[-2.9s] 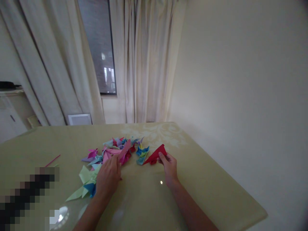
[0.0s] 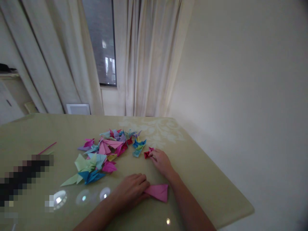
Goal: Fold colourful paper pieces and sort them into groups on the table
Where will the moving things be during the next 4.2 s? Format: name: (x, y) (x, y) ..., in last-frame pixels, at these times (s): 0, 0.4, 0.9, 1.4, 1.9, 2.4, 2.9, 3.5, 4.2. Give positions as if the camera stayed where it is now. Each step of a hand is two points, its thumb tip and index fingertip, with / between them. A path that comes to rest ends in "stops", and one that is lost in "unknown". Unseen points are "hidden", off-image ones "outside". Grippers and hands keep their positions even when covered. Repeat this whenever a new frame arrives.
pink folded paper triangle: (158, 192) (156, 208) stops
red paper boat: (147, 155) (146, 169) (147, 170) (147, 170) (147, 170) (147, 170) (148, 175) (147, 172) (147, 172)
pink paper boat: (151, 150) (151, 150) (150, 152) (153, 165) (154, 168) (152, 168) (154, 168) stops
teal paper boat: (137, 153) (137, 153) (137, 153) (137, 153) (137, 153) (134, 168) hidden hidden hidden
blue paper boat: (137, 145) (137, 145) (137, 150) (137, 156) (136, 160) (138, 165) hidden hidden hidden
blue paper boat: (142, 144) (142, 144) (142, 144) (142, 144) (145, 154) (145, 157) (145, 155) (150, 158) (150, 158)
green paper boat: (140, 148) (140, 148) (142, 153) (144, 158) (144, 161) (143, 161) (145, 166) (148, 165) (149, 165)
yellow paper boat: (138, 139) (138, 139) (139, 139) (140, 139) (139, 152) hidden hidden (156, 156) (157, 158)
left hand: (147, 194)/(148, 189) (144, 220)/(145, 204) (139, 151)/(141, 146) (139, 147)/(142, 145) (135, 149)/(143, 149) (141, 156)/(143, 157) (144, 172)/(144, 156) (152, 176)/(151, 154) (151, 176)/(151, 158)
right hand: (151, 157)/(147, 157) (149, 166)/(149, 165) (150, 153)/(147, 150) (150, 153)/(149, 156) (151, 151)/(149, 154) (149, 153)/(145, 152) (144, 160)/(145, 161) (157, 149)/(158, 150) (157, 154)/(157, 154)

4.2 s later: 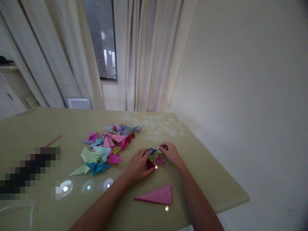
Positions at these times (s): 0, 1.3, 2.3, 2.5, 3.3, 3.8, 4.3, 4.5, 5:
red paper boat: (150, 164) (150, 164) (150, 169) (149, 172) (149, 174) stops
pink paper boat: (159, 160) (159, 160) (161, 164) (162, 167) stops
blue paper boat: (153, 151) (153, 151) (153, 157) (154, 159) (155, 157) stops
green paper boat: (152, 157) (152, 157) (151, 162) (152, 165) stops
yellow paper boat: (159, 151) (160, 153) hidden hidden hidden hidden (162, 160) stops
magenta paper crane: hidden hidden hidden (125, 143) (134, 143) (155, 144) (163, 139) (165, 141) (165, 142)
left hand: (154, 168)/(154, 151) (153, 169)/(154, 151) (152, 171)/(155, 151) (155, 173)/(155, 153) (132, 138)/(131, 140) (152, 138)/(152, 139) (129, 139)/(130, 137) (128, 140)/(132, 137) (132, 136)/(138, 137)
right hand: (159, 147)/(159, 148) (160, 146)/(158, 143) (152, 148)/(148, 149) (151, 149)/(148, 152) (152, 147)/(150, 142) (155, 144)/(155, 139) (164, 139)/(164, 140) (166, 141)/(166, 141) (165, 141)/(168, 139)

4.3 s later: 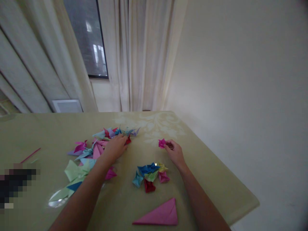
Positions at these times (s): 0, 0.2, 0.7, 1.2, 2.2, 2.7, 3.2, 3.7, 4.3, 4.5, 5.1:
pink folded paper triangle: (110, 145) (110, 145) (110, 145) (110, 145) (110, 145) (110, 145) (110, 145) (110, 145) (117, 133) (134, 138) (162, 152)
magenta paper crane: (162, 143) (165, 144) (164, 145) (164, 144) (166, 143) (165, 145) (166, 143) (167, 144) stops
red paper boat: hidden hidden hidden (125, 143) (156, 187) stops
red paper boat: (128, 141) (128, 141) (128, 141) (128, 141) (143, 148) (149, 152) (148, 159) (150, 169) stops
left hand: (123, 145)/(125, 143) (123, 146)/(128, 142) (127, 142)/(134, 142) (122, 140)/(126, 141) (134, 149)/(140, 149) (147, 155)/(149, 151) (146, 159)/(148, 159) (143, 155)/(144, 156) (120, 127)/(119, 128) (134, 128)/(133, 129) (151, 160)/(152, 166)
right hand: (163, 143)/(163, 144) (166, 144)/(165, 144) (165, 145)/(168, 141) (166, 144)/(166, 144) (169, 144)/(168, 144) (167, 146)/(166, 145) (169, 145)/(167, 145) (170, 145)/(169, 145) (174, 141)/(173, 138) (164, 144)/(163, 140) (161, 154)/(161, 156)

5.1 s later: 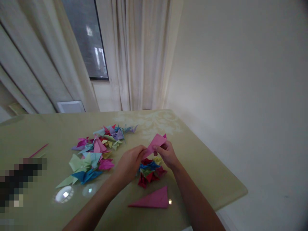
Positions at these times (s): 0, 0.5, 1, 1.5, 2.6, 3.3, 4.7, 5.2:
pink folded paper triangle: (155, 144) (159, 199) (159, 193) stops
magenta paper crane: (106, 165) (106, 165) (114, 156) (123, 147) (155, 142) stops
left hand: (145, 152)/(147, 158) (146, 195)/(149, 202) (118, 171)/(118, 167) (120, 150)/(121, 148) (126, 153)/(129, 145) (127, 150)/(127, 145) (117, 160)/(118, 160) (113, 152)/(114, 151)
right hand: (154, 146)/(155, 149) (158, 141)/(156, 144) (153, 144)/(151, 147) (146, 149)/(145, 148) (156, 141)/(157, 143) (163, 136)/(165, 134) (167, 143)/(166, 140) (167, 142)/(165, 143)

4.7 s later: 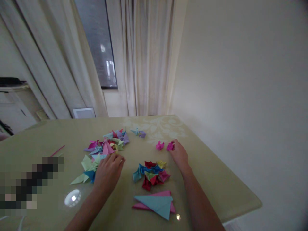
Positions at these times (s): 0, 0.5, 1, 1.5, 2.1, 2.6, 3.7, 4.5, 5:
pale yellow paper boat: hidden (121, 151) (141, 145) (149, 147) (151, 166) stops
lavender paper crane: (142, 135) (142, 135) (142, 135) (142, 135) (143, 134) (153, 135) (177, 135) (178, 146) (176, 147)
light blue paper crane: (137, 132) (137, 132) (137, 132) (137, 132) (137, 132) (137, 132) (138, 133) (134, 140) (135, 140)
left hand: (123, 162)/(124, 162) (120, 154)/(120, 153) (140, 147)/(141, 147) (149, 149)/(148, 146) (143, 140)/(146, 136) (152, 137)/(155, 137) (139, 137)/(140, 134) (137, 140)/(134, 134) (136, 142)/(135, 134)
right hand: (171, 148)/(171, 144) (171, 147)/(170, 148) (170, 149)/(169, 149) (170, 149)/(170, 149) (169, 142)/(170, 138) (163, 142)/(163, 138) (177, 138)/(179, 139) (179, 150)/(181, 149) (179, 152)/(179, 151)

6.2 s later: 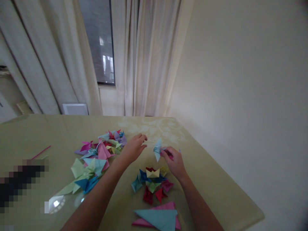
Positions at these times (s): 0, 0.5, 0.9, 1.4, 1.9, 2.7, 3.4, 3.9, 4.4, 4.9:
light blue paper crane: (158, 150) (150, 154) (150, 154) (150, 154) (150, 154) (150, 154) (150, 154) (152, 153) (150, 149) (151, 149)
pale green paper boat: (117, 148) (136, 152) (156, 157) (153, 166) (146, 175) stops
lavender paper crane: (123, 140) (123, 140) (123, 140) (128, 136) (137, 131) (160, 150) (153, 161) stops
lavender paper crane: hidden hidden hidden hidden hidden (124, 145) (157, 147) (170, 144) (169, 146) (169, 157)
left hand: (144, 146)/(147, 141) (118, 141)/(121, 144) (154, 151)/(160, 152) (125, 143)/(128, 140) (141, 135)/(140, 132) (121, 146)/(122, 137) (157, 146)/(153, 148) (152, 149)/(152, 153) (145, 147)/(146, 149) (120, 142)/(122, 145)
right hand: (162, 151)/(160, 153) (161, 152)/(158, 151) (159, 153)/(157, 148) (157, 161)/(159, 162) (158, 153)/(158, 156) (161, 152)/(161, 151) (157, 155)/(158, 151) (172, 145)/(172, 146) (170, 147)/(170, 146) (171, 147)/(170, 144)

